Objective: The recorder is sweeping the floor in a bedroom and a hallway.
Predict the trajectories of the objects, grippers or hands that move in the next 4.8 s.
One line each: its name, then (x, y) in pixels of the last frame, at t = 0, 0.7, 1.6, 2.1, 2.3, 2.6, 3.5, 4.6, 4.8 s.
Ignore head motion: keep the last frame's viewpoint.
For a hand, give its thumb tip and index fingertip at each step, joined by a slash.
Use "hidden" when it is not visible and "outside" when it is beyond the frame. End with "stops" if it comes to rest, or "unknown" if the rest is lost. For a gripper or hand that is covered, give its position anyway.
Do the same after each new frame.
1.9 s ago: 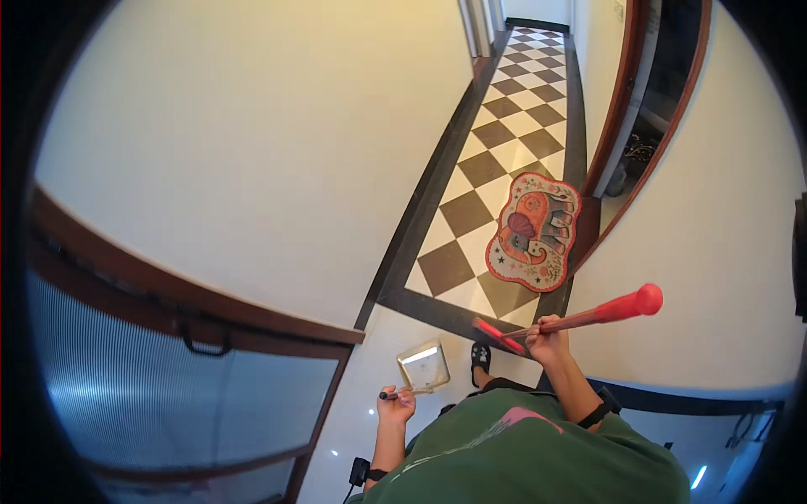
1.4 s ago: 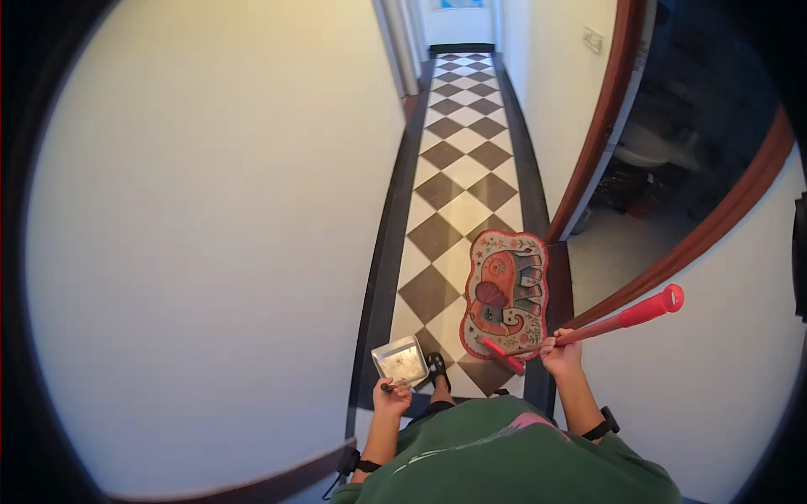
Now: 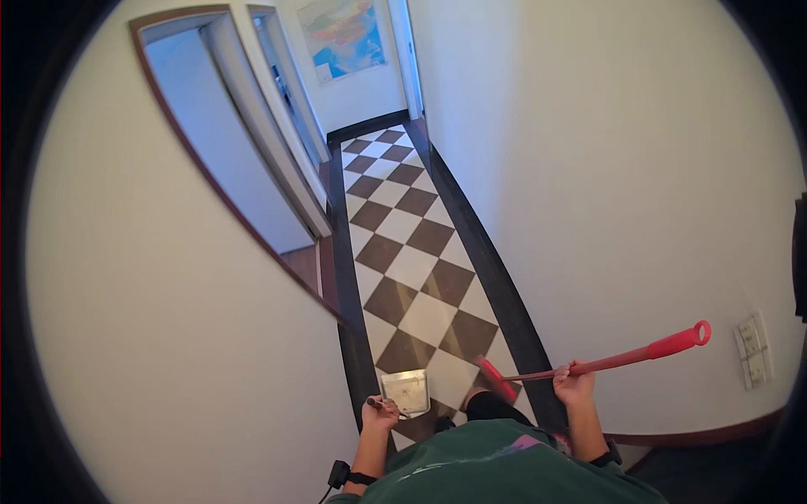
red broom: (595, 365) (481, 176) (422, 101) (405, 84) (401, 80) (400, 76) (399, 70) (392, 73) (394, 76)
long-handled metal dustpan: (405, 392) (357, 180) (352, 92) (352, 81) (357, 75) (366, 69) (366, 82) (362, 88) (364, 89)
left hand: (378, 397)/(378, 401) (346, 246)/(348, 249) (343, 137)/(343, 139) (347, 117)/(345, 118) (349, 107)/(347, 108) (354, 98)/(353, 99) (358, 110)/(357, 110) (351, 115)/(351, 115) (353, 116)/(352, 116)
right hand: (578, 359)/(574, 365) (474, 178)/(471, 182) (416, 104)/(416, 105) (399, 87)/(397, 87) (395, 82)/(393, 82) (394, 78)/(393, 78) (398, 70)/(398, 74) (386, 75)/(386, 78) (389, 77)/(389, 80)

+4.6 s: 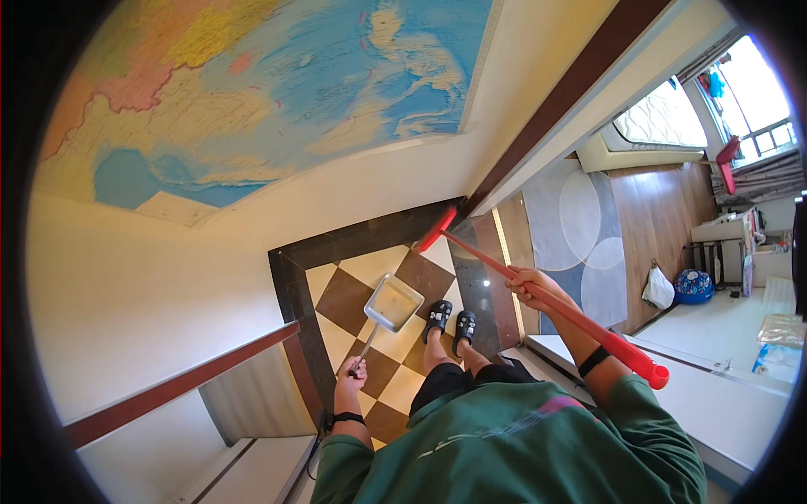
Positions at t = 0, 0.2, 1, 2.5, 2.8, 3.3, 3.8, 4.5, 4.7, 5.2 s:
red broom: (542, 295) (537, 284) (545, 301) (548, 314) (549, 324) (552, 327) (562, 327) (604, 310) (584, 307) (626, 334)
long-handled metal dustpan: (393, 304) (401, 293) (428, 292) (572, 309) (572, 309) (572, 309) (572, 309) hidden hidden hidden
left hand: (358, 356)/(359, 360) (362, 350)/(362, 354) (349, 349)/(351, 361) (512, 283)/(511, 282) (509, 307)/(515, 305) (512, 305)/(513, 306) (528, 314)/(528, 313) (568, 295)/(555, 291) (555, 290)/(545, 286) (595, 324)/(584, 317)
right hand: (514, 283)/(502, 271) (514, 268)/(504, 256) (527, 273)/(524, 265) (598, 359)/(602, 362) (600, 362)/(604, 366) (608, 364)/(609, 372) (616, 367)/(617, 373) (673, 336)/(665, 351) (634, 335)/(633, 345) (688, 386)/(673, 393)

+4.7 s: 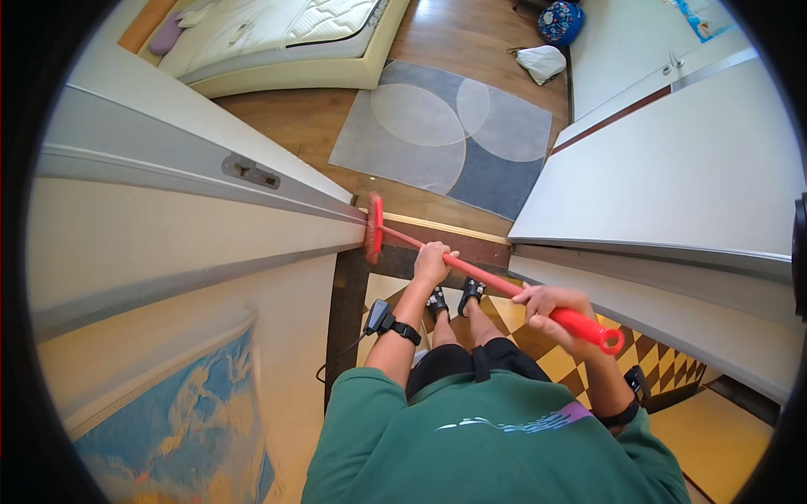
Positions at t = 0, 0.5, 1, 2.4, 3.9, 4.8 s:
red broom: (482, 276) (543, 266) (444, 192) (516, 228) (534, 231) (475, 140)
left hand: (457, 253)/(447, 260) (517, 245)/(501, 252) (439, 186)/(428, 186) (508, 236)/(495, 242) (523, 228)/(511, 232) (463, 158)/(465, 155)
right hand: (533, 320)/(546, 323) (657, 335)/(646, 333) (487, 234)/(497, 229) (575, 225)/(574, 229) (603, 276)/(613, 278) (507, 73)/(539, 93)

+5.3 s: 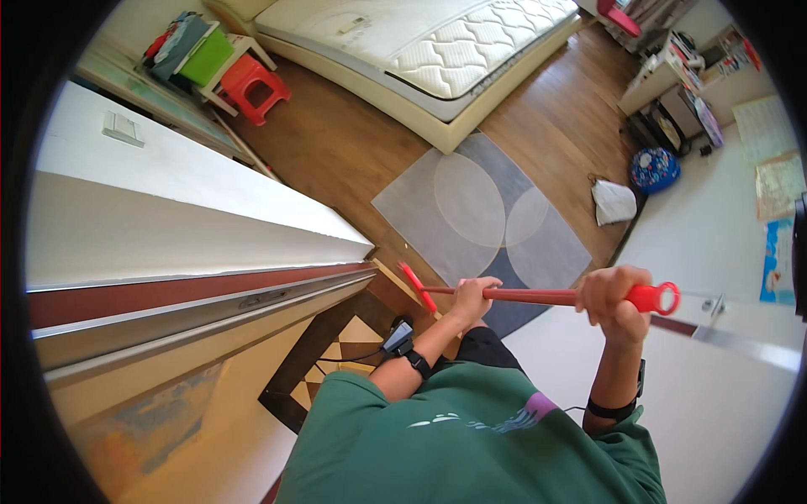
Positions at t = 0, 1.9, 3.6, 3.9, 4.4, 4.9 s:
red broom: (520, 295) (384, 105) (411, 322) (410, 319) (533, 173) (576, 147)
left hand: (493, 292)/(497, 286) (401, 144)/(401, 138) (391, 310)/(387, 311) (384, 305)/(382, 306) (535, 199)/(529, 202) (567, 162)/(566, 164)
right hand: (620, 311)/(618, 314) (351, 24)/(363, 24) (458, 329)/(445, 321) (485, 281)/(444, 261) (541, 112)/(533, 110) (597, 111)/(593, 113)

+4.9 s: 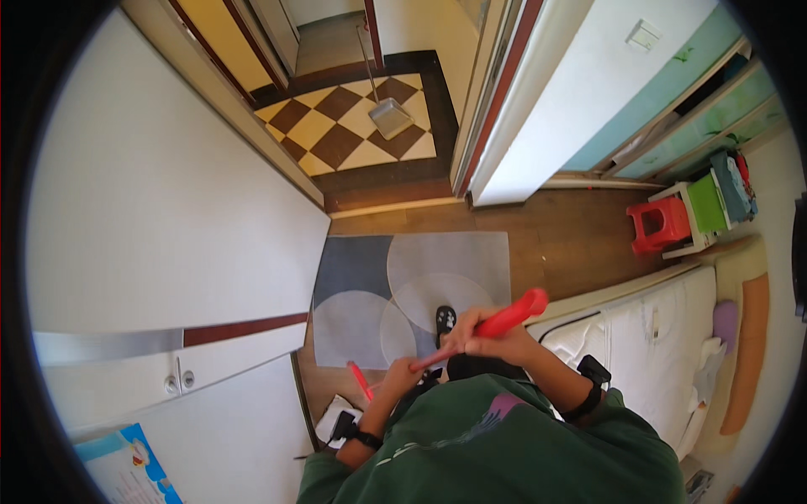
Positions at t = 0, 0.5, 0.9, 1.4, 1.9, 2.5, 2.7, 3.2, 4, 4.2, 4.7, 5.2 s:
red broom: (436, 357) (538, 435) (579, 386) (548, 271) (623, 240) (628, 215) (644, 218) (695, 216) (677, 185) (682, 193) (684, 200) (720, 230)
left hand: (422, 368)/(421, 368) (460, 397)/(457, 371) (497, 367)/(498, 335) (518, 275)/(512, 273) (594, 248)/(584, 247) (594, 230)/(586, 228) (608, 230)/(602, 228) (662, 226)/(654, 225) (640, 201)/(635, 200) (651, 209)/(646, 208) (646, 210)/(642, 209) (692, 237)/(689, 237)
right hand: (468, 343)/(469, 341) (652, 448)/(631, 451) (631, 410)/(614, 408) (599, 270)/(604, 280) (669, 227)/(674, 241) (675, 198)/(677, 206) (689, 202)/(691, 212) (739, 203)/(735, 212) (722, 168)/(721, 176) (726, 179)/(724, 189) (727, 191)/(725, 199) (765, 239)/(761, 243)

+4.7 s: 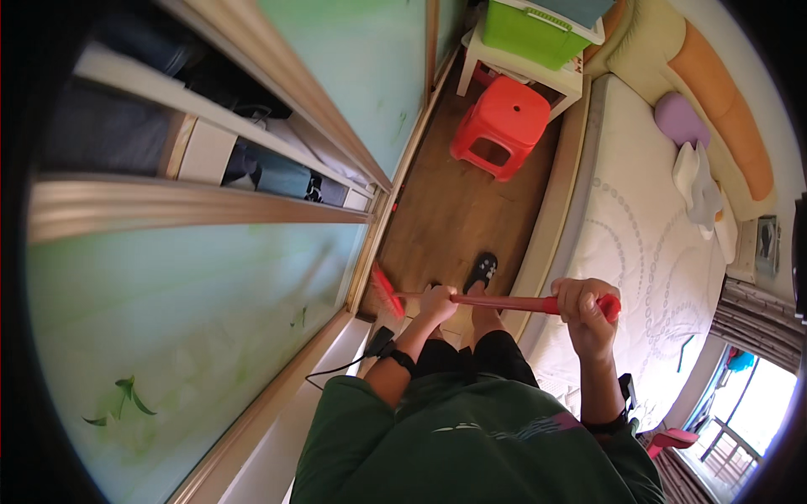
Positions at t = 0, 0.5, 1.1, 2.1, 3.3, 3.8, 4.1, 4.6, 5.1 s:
red broom: (492, 301) (615, 216) (574, 198) (529, 245) (550, 208) (549, 206) (559, 230) (550, 258) (564, 305)
red and black marker pen: (395, 208) (395, 208) (395, 208) (395, 208) (543, 76) stops
red plastic stool: (501, 126) (501, 126) (501, 126) (501, 126) (501, 126) (501, 126) (495, 130) (506, 138) (533, 140)
left hand: (458, 296)/(453, 301) (564, 223)/(558, 226) (445, 220)/(439, 217) (409, 211)/(405, 213) (534, 77)/(534, 73) (527, 75)/(527, 67) (495, 93)/(484, 82) (504, 115)/(490, 114) (532, 112)/(512, 109)
right hand: (588, 296)/(587, 319) (754, 223)/(742, 230) (635, 205)/(632, 214) (599, 260)/(594, 268) (553, 217)/(550, 222) (549, 209)/(547, 214) (548, 211)/(546, 217) (542, 218)/(539, 225) (573, 255)/(563, 259)

